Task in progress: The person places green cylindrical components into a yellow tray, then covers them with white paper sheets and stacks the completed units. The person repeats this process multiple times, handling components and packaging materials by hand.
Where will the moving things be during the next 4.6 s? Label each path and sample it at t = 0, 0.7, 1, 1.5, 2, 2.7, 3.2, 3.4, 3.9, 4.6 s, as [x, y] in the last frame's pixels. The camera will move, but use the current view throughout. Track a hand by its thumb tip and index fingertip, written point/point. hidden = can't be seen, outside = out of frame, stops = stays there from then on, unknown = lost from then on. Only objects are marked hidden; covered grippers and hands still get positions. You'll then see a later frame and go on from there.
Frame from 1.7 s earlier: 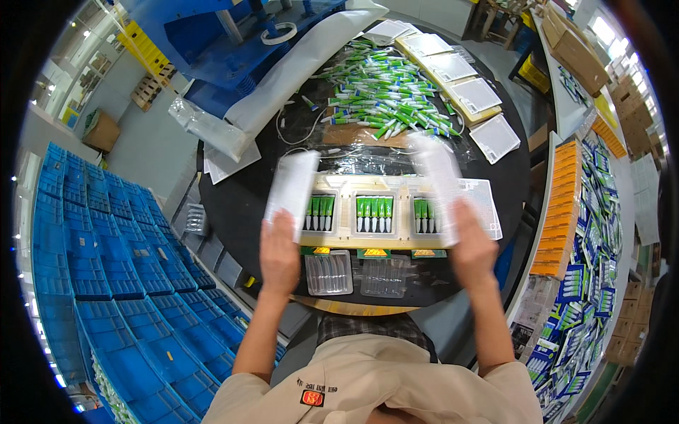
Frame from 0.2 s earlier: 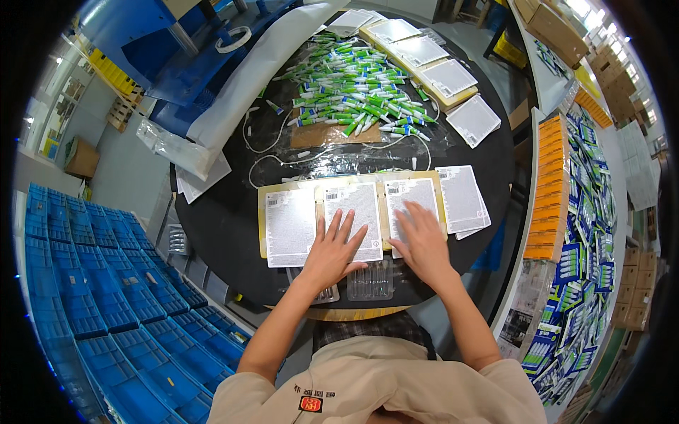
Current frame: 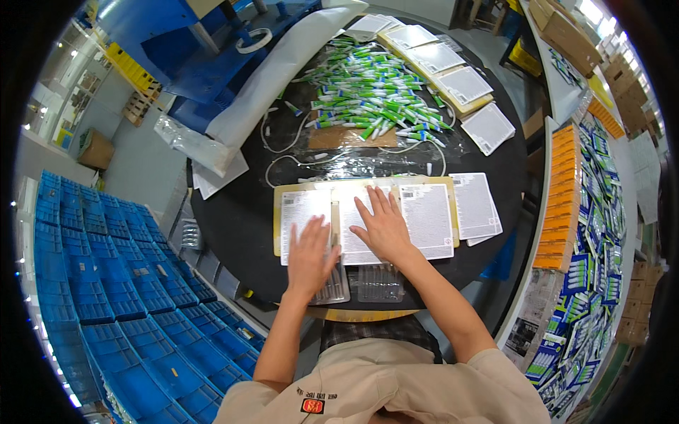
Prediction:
white backing card: [426, 220] [433, 220] [424, 222] [439, 242] hidden hidden hidden [426, 221] stops
stack of white backing cards: hidden hidden hidden hidden outside outside hidden outside [447, 381] [448, 366]
left hand: [340, 252]/[327, 222] [319, 239]/[304, 209] [316, 239]/[304, 209] [456, 241]/[457, 219] unknown
right hand: [352, 227]/[357, 198] [380, 212]/[390, 186] [401, 216]/[414, 192] [497, 419]/[511, 406] outside outside unknown

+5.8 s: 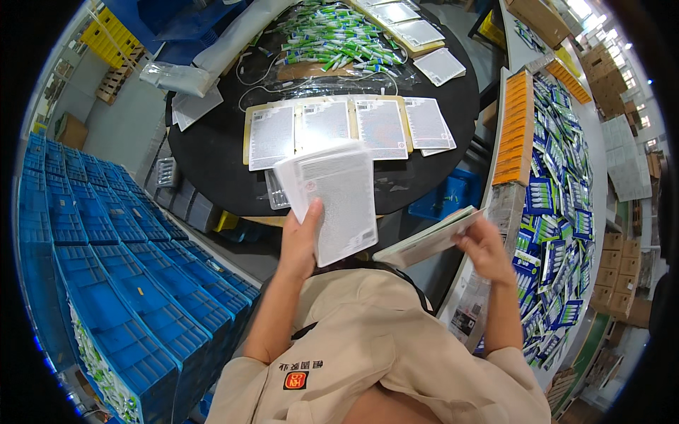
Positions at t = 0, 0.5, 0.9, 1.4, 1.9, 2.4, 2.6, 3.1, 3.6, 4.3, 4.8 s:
stack of white backing cards: [331, 201] [394, 258] [387, 241] [231, 184] [244, 168] [441, 62] stops
round black turntable: [324, 90] [324, 90] [324, 90] [324, 90] [324, 90] [324, 90] [320, 90] [320, 90] [317, 106] [321, 114] [324, 103]
sealed glue blister pack: [418, 33] [418, 33] [418, 33] [418, 33] [418, 33] [418, 33] [418, 33] [418, 33] [418, 33] [418, 33] [280, 152]
sealed glue blister pack: [396, 12] [396, 12] [396, 12] [396, 12] [396, 12] [396, 12] [396, 12] [396, 12] [396, 12] [351, 145] hidden
sealed glue blister pack: outside outside outside outside outside outside outside outside outside outside [382, 149]
left hand: [316, 198]/[322, 192] [385, 250]/[397, 241] [329, 244]/[346, 235] [215, 178]/[214, 177] [227, 154]/[211, 145] [199, 154]/[191, 149] [189, 221]/[191, 219] [267, 265]/[278, 259] [248, 227]/[264, 215] [175, 174]/[190, 172] [291, 183]/[284, 153]
right hand: [450, 241]/[445, 215] [402, 239]/[379, 226] [404, 235]/[390, 221] [241, 180]/[252, 150] [370, 171]/[371, 158] [487, 158]/[486, 165] [472, 145]/[465, 145] [410, 207]/[406, 214] [423, 148]/[417, 144] [336, 165]/[332, 138] [362, 169]/[362, 147]

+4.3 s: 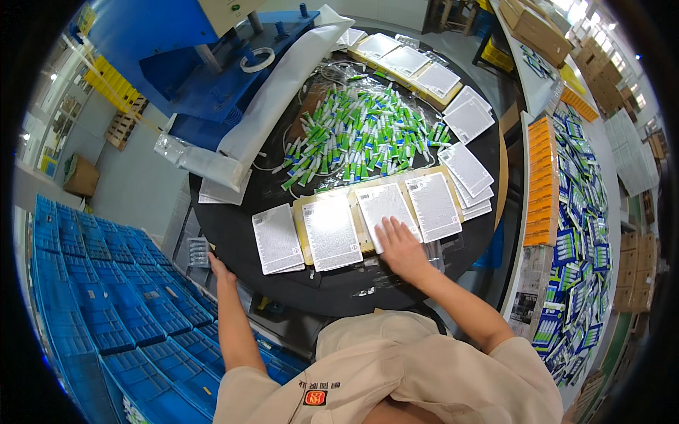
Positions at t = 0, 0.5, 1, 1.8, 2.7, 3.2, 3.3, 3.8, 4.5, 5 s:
sealed glue blister pack: [332, 232] [321, 229] [310, 220] hidden hidden hidden hidden hidden hidden hidden
sealed glue blister pack: [433, 206] [421, 211] [414, 202] [573, 184] hidden hidden hidden hidden hidden hidden
stack of clear plastic blisters: [198, 252] [198, 252] [198, 252] [198, 252] [198, 252] [200, 251] [202, 251] [186, 263] [321, 283] [342, 275]
stack of clear plastic blisters: [430, 255] [430, 255] [430, 255] [430, 255] [399, 267] [388, 273] [373, 279] [383, 272] [395, 263] [402, 262]
left hand: [207, 250]/[221, 245] [339, 269]/[331, 242] [307, 249]/[314, 227] [433, 268]/[432, 255] [374, 277]/[370, 270] [219, 260]/[199, 255] [221, 256]/[209, 252] [197, 273]/[195, 272] [326, 300]/[327, 302] [338, 293]/[339, 293]
right hand: [383, 251]/[379, 226] [409, 252]/[408, 232] [414, 235]/[412, 217] [592, 210]/[587, 213] [411, 286]/[412, 279] [406, 276]/[403, 264] [377, 281]/[373, 270] [206, 268]/[198, 231] [382, 283]/[379, 275] [407, 287]/[409, 278]

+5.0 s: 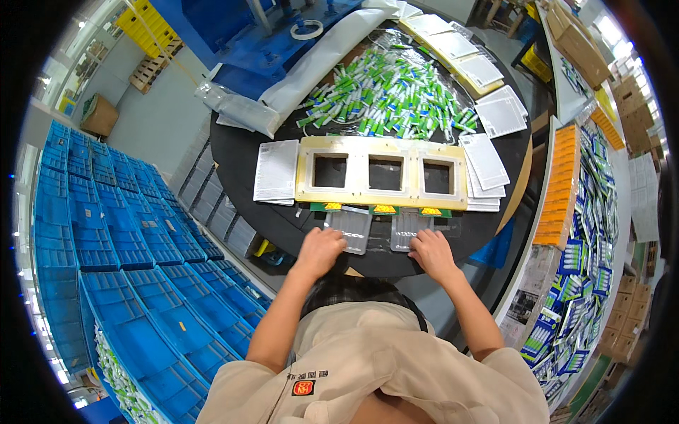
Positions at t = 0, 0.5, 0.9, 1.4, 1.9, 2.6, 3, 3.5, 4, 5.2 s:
left hand: [340, 248]/[341, 248] [340, 249]/[344, 243] [336, 248]/[338, 246] [343, 253]/[338, 250] [339, 251]/[341, 250] [330, 242]/[331, 237] [311, 191]/[310, 194] [318, 198]/[314, 194] [325, 194]/[323, 188] [322, 202]/[301, 178]
right hand: [411, 257]/[415, 248] [411, 247]/[412, 242] [416, 252]/[415, 247] [386, 201]/[386, 199] [389, 199]/[389, 196] [349, 245]/[363, 236] [377, 212]/[377, 205] [326, 204]/[328, 194] [336, 204]/[339, 195] [328, 196]/[323, 190]

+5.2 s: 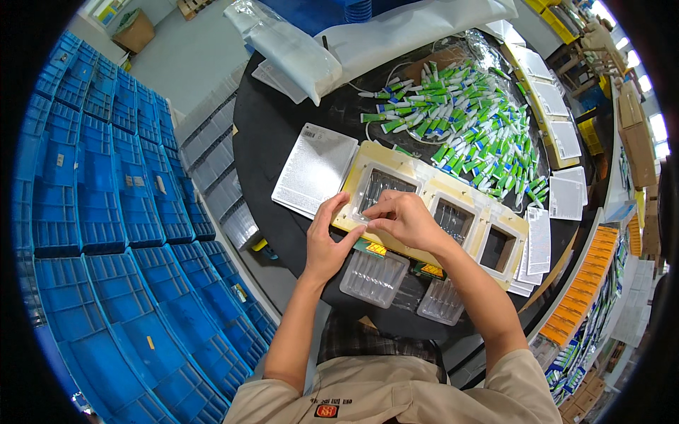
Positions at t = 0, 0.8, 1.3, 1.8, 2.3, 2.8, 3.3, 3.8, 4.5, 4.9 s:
clear plastic blister: hidden [423, 183] [491, 249] [498, 249] stops
green glue tube: hidden hidden hidden hidden [375, 155] [375, 185] stops
green glue tube: hidden hidden hidden hidden [393, 118] [390, 191] [383, 187] stops
green glue tube: hidden hidden hidden hidden hidden [417, 145] [416, 144] [401, 205] [390, 190] [390, 190]
green glue tube: hidden hidden hidden hidden hidden hidden [385, 113] [371, 117] [404, 198] [400, 197]
left hand: [360, 229]/[345, 193] [364, 221]/[362, 207] [386, 220]/[388, 185] [376, 141]/[378, 125] [360, 170]/[373, 155] [359, 215]/[371, 201] [372, 161]/[374, 149] [359, 129]/[360, 116] [390, 223]/[401, 212] [388, 228]/[399, 213]
right hand: [370, 226]/[367, 215] [427, 190]/[423, 182] [486, 273]/[486, 265] [488, 253]/[489, 245] [397, 147]/[396, 140] [394, 227]/[390, 211] [413, 157]/[419, 153] [397, 218]/[405, 207] [425, 129]/[437, 136] [425, 126]/[432, 127]

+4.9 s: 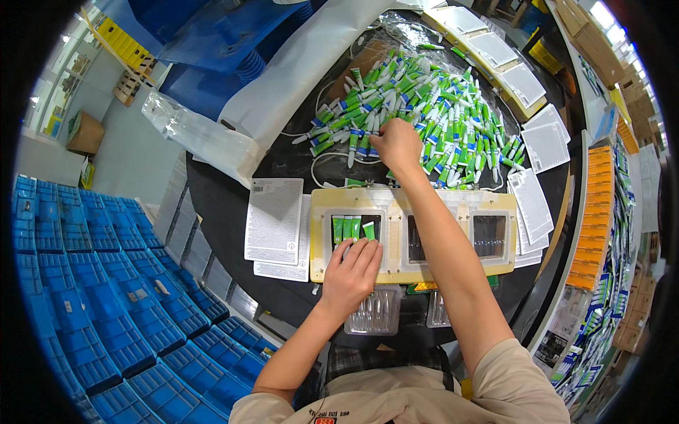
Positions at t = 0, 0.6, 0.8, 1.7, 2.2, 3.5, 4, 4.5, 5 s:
green glue tube: [377, 132] [377, 227] [375, 228] [374, 238] stops
green glue tube: hidden hidden hidden [387, 198] [422, 228] [427, 234] stops
green glue tube: hidden hidden hidden hidden [413, 169] [434, 235] stops
green glue tube: hidden hidden hidden hidden hidden [413, 165] [449, 220] [433, 232] [431, 225]
green glue tube: hidden hidden hidden hidden hidden [378, 171] [384, 174] [418, 254] [440, 227]
left hand: [371, 262]/[376, 245] [367, 267]/[369, 242] [366, 269]/[367, 245] [374, 210]/[374, 195] [428, 262]/[423, 243] [374, 191]/[371, 178] [384, 182]/[385, 163] [415, 260]/[418, 248] [443, 255]/[441, 246]
right hand: [373, 139]/[381, 136] [387, 260]/[377, 240] [383, 252]/[377, 233] [422, 239]/[419, 227] [410, 158]/[424, 162] [425, 179]/[422, 172] [460, 229]/[460, 221] [440, 260]/[439, 248] [489, 235]/[488, 228]

